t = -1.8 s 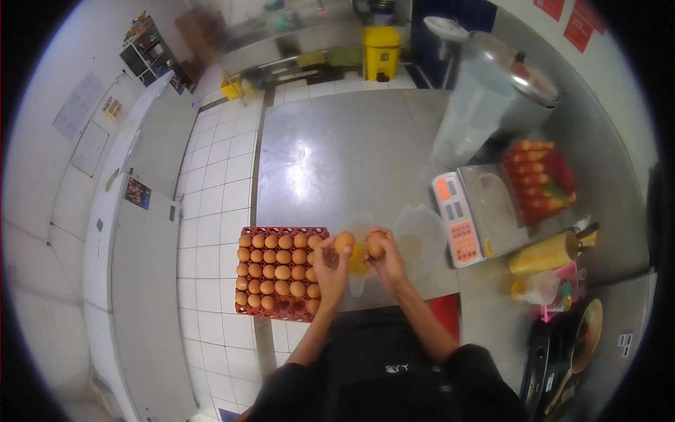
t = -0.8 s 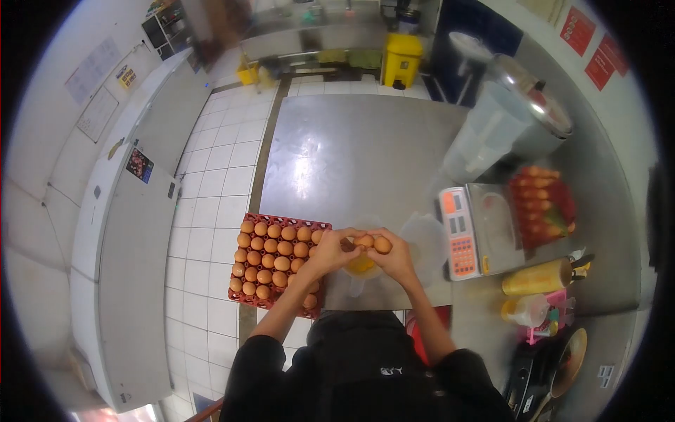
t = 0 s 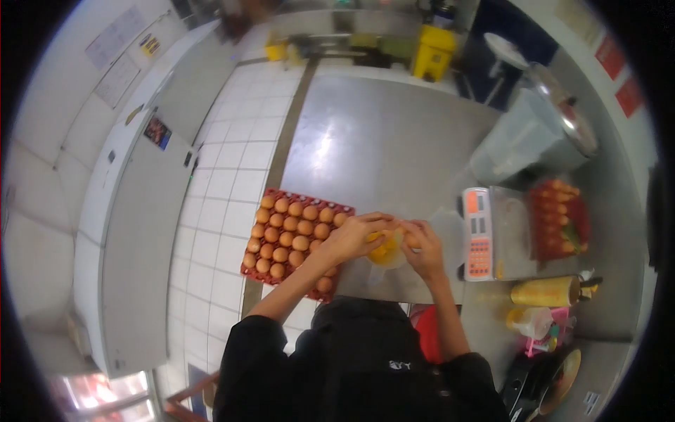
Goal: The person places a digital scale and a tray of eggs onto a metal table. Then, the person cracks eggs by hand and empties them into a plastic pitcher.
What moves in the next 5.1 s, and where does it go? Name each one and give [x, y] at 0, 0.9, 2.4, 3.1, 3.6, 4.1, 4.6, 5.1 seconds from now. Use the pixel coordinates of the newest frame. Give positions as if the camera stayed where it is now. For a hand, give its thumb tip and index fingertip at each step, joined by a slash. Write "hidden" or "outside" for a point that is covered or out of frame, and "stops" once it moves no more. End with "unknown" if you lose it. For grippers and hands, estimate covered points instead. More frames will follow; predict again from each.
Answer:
brown egg: [384, 229] [307, 280] [307, 280] [307, 280] [307, 280] [307, 280] [307, 280] hidden
brown egg: [411, 241] [360, 255] [405, 239] [393, 236] [389, 229] [303, 278] [290, 275] [290, 275]
brown egg: [277, 271] [270, 270] [389, 236] [380, 242] [378, 237] [288, 293] [278, 293] [317, 256]
brown egg: [328, 268] [328, 268] [328, 268] hidden hidden hidden [327, 269] [349, 253]
left hand: [384, 240]/[395, 224] [280, 283]/[277, 263] [391, 241]/[385, 223] [391, 244]/[392, 225] [384, 239]/[390, 221] [308, 287]/[297, 270] [291, 289]/[281, 275] [323, 261]/[309, 237]
right hand: [404, 240]/[401, 222] [339, 255]/[348, 248] [399, 242]/[402, 226] [396, 246]/[393, 224] [410, 241]/[397, 213] [311, 284]/[301, 263] [316, 273]/[325, 260] [358, 247]/[346, 236]

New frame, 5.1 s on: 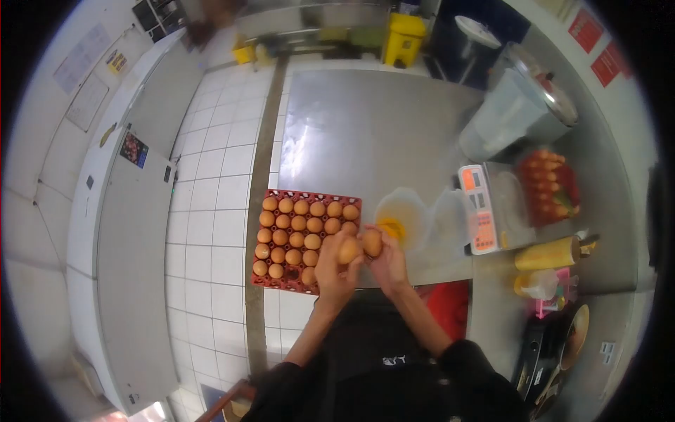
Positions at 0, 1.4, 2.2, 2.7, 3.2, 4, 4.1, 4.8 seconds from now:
brown egg: [348, 250] [394, 216] [309, 284] [283, 305] [259, 288] [395, 212] stops
brown egg: [371, 243] [412, 207] [320, 266] hidden hidden [292, 273] stops
brown egg: [275, 271] [275, 271] [275, 271] [273, 269] [273, 271] [412, 218] [415, 217] [412, 208]
left hand: [353, 255]/[337, 232] [401, 217]/[408, 198] [324, 275]/[309, 264] [293, 296]/[281, 291] [265, 289]/[253, 282] [404, 219]/[400, 197] [402, 219]/[398, 197] [403, 218]/[412, 194]
right hand: [383, 235]/[368, 226] [425, 222]/[418, 193] [332, 275]/[315, 250] [280, 279]/[270, 270] [278, 275]/[265, 261] [423, 211]/[412, 205] [426, 210]/[415, 205] [424, 218]/[415, 194]

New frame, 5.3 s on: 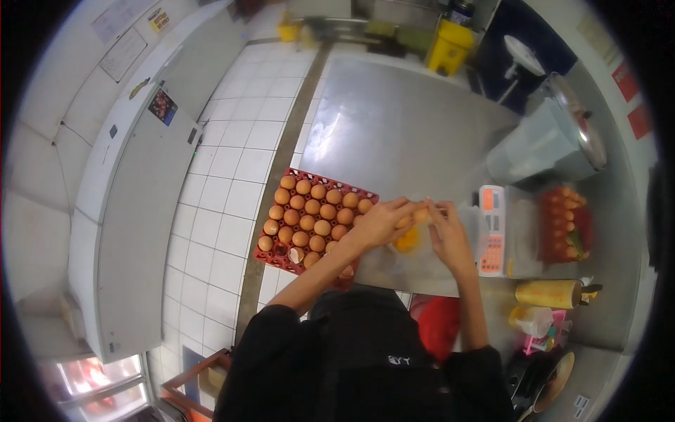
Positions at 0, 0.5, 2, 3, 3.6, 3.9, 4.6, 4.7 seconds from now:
brown egg: [403, 220] [326, 264] [409, 226] [410, 218] [326, 254] [295, 268] [285, 246] [289, 237]
brown egg: [421, 215] [349, 253] hidden [355, 257] stops
brown egg: hidden hidden [427, 232] [430, 215] [343, 244] hidden hidden hidden
left hand: [410, 224]/[422, 203] [336, 267]/[332, 242] [417, 230]/[421, 206] [418, 225]/[431, 207] [340, 255]/[336, 238] [312, 263]/[302, 255] [292, 247]/[278, 230] [297, 241]/[281, 223]
right hand: [433, 228]/[426, 200] [347, 257]/[349, 235] [433, 224]/[427, 222] [438, 229]/[435, 202] [349, 258]/[347, 227] [320, 254]/[318, 233] [312, 242]/[314, 224] [316, 235]/[316, 224]

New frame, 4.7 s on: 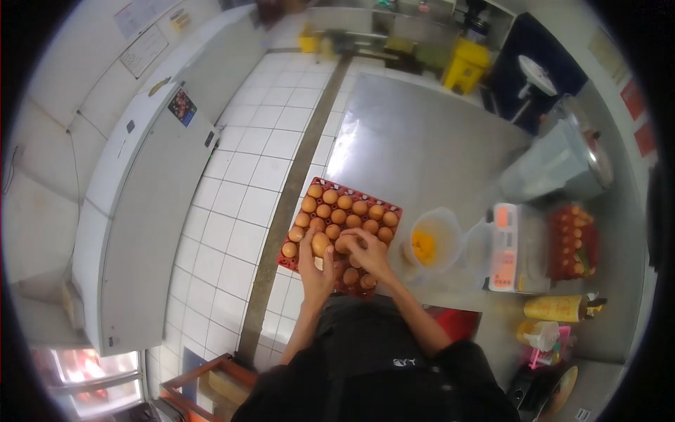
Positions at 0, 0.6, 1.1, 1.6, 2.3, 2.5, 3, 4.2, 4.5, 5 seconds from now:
brown egg: [321, 244] [364, 225] [430, 226] [433, 224] [440, 227] [449, 223] [380, 244] [342, 255] stops
brown egg: [344, 244] [403, 228] [450, 237] [462, 236] [468, 243] [477, 241] [404, 252] [428, 237] [456, 238] [453, 233]
brown egg: [289, 250] [289, 250] [289, 250] [289, 250] [289, 250] [289, 250] [289, 250] [404, 227] [427, 229] [434, 235]
left hand: [329, 248]/[313, 230] [384, 230]/[365, 207] [446, 231]/[443, 205] [448, 226]/[444, 208] [443, 234]/[457, 220] [450, 230]/[469, 215] [392, 248]/[382, 232] [416, 237]/[404, 217] [435, 234]/[434, 211] [447, 239]/[457, 220]
right hand: [344, 244]/[344, 233] [411, 227]/[398, 216] [460, 232]/[450, 223] [460, 232]/[458, 223] [458, 238]/[464, 219] [468, 236]/[475, 215] [395, 248]/[400, 239] [441, 229]/[429, 219] [460, 236]/[456, 226] [454, 244]/[455, 219]

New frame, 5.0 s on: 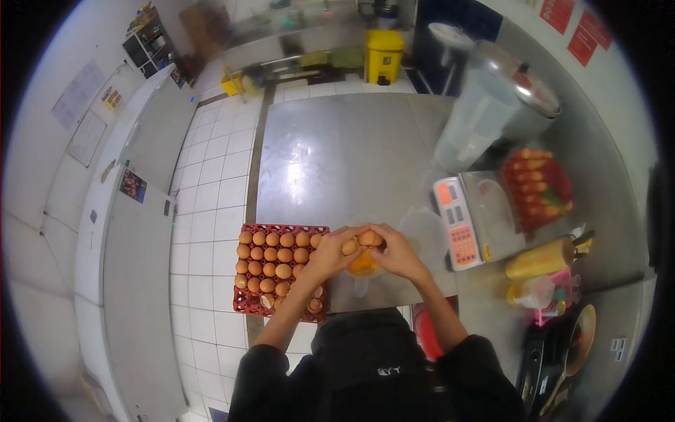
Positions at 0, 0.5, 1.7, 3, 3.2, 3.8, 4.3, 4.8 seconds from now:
brown egg: [369, 238] [361, 233] [252, 299] stops
brown egg: [349, 247] [344, 243] [250, 313] [350, 254] [346, 254] [354, 247] [350, 248] [346, 248]
brown egg: [267, 285] [267, 285] [266, 285] [368, 249] [367, 248] [370, 242] [368, 242] [363, 240]
left hand: [361, 248]/[366, 225] [357, 243]/[361, 223] [257, 305]/[246, 300] [359, 252]/[358, 234] [361, 256]/[361, 239] [367, 248]/[366, 231] [363, 250]/[364, 233] [360, 248]/[358, 232]
right hand: [373, 249]/[367, 224] [383, 242]/[363, 214] [270, 290]/[258, 280] [372, 246]/[368, 241] [366, 256]/[365, 239] [369, 251]/[370, 229] [381, 251]/[371, 228] [379, 247]/[365, 226]

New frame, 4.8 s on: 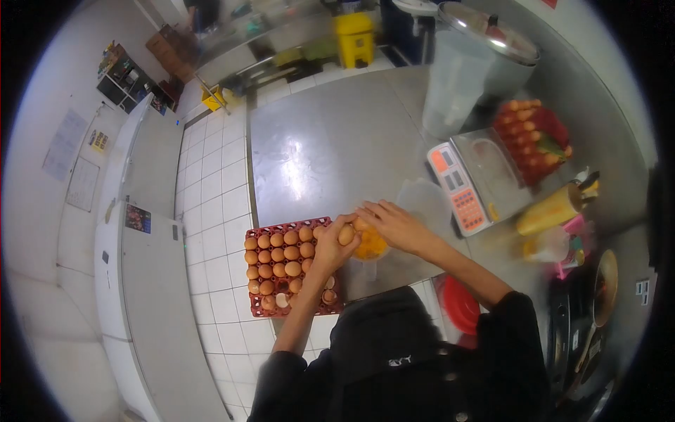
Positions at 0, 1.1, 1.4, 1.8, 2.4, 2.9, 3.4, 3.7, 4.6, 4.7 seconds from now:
brown egg: [346, 234] [248, 320] [246, 316] [308, 261] [354, 236] [342, 242] [349, 239] [347, 238] [293, 282] [269, 302]
brown egg: [362, 223] [255, 304] stops
brown egg: [254, 286] [254, 287] [249, 283] [351, 244] [373, 233] [359, 232] [362, 230] [363, 228] [304, 266] [274, 282]
left hand: [360, 232]/[354, 215] [253, 309]/[245, 305] [253, 305]/[244, 300] [319, 259]/[303, 245] [361, 236]/[355, 219] [354, 242]/[352, 224] [359, 239]/[354, 223] [357, 236]/[357, 217] [306, 272]/[296, 262] [278, 289]/[269, 283]
right hand: [379, 227]/[360, 208] [261, 294]/[248, 289] [257, 286]/[245, 279] [356, 238]/[344, 232] [376, 226]/[368, 220] [358, 238]/[353, 224] [364, 241]/[359, 222] [371, 235]/[364, 215] [315, 270]/[299, 247] [286, 286]/[271, 266]

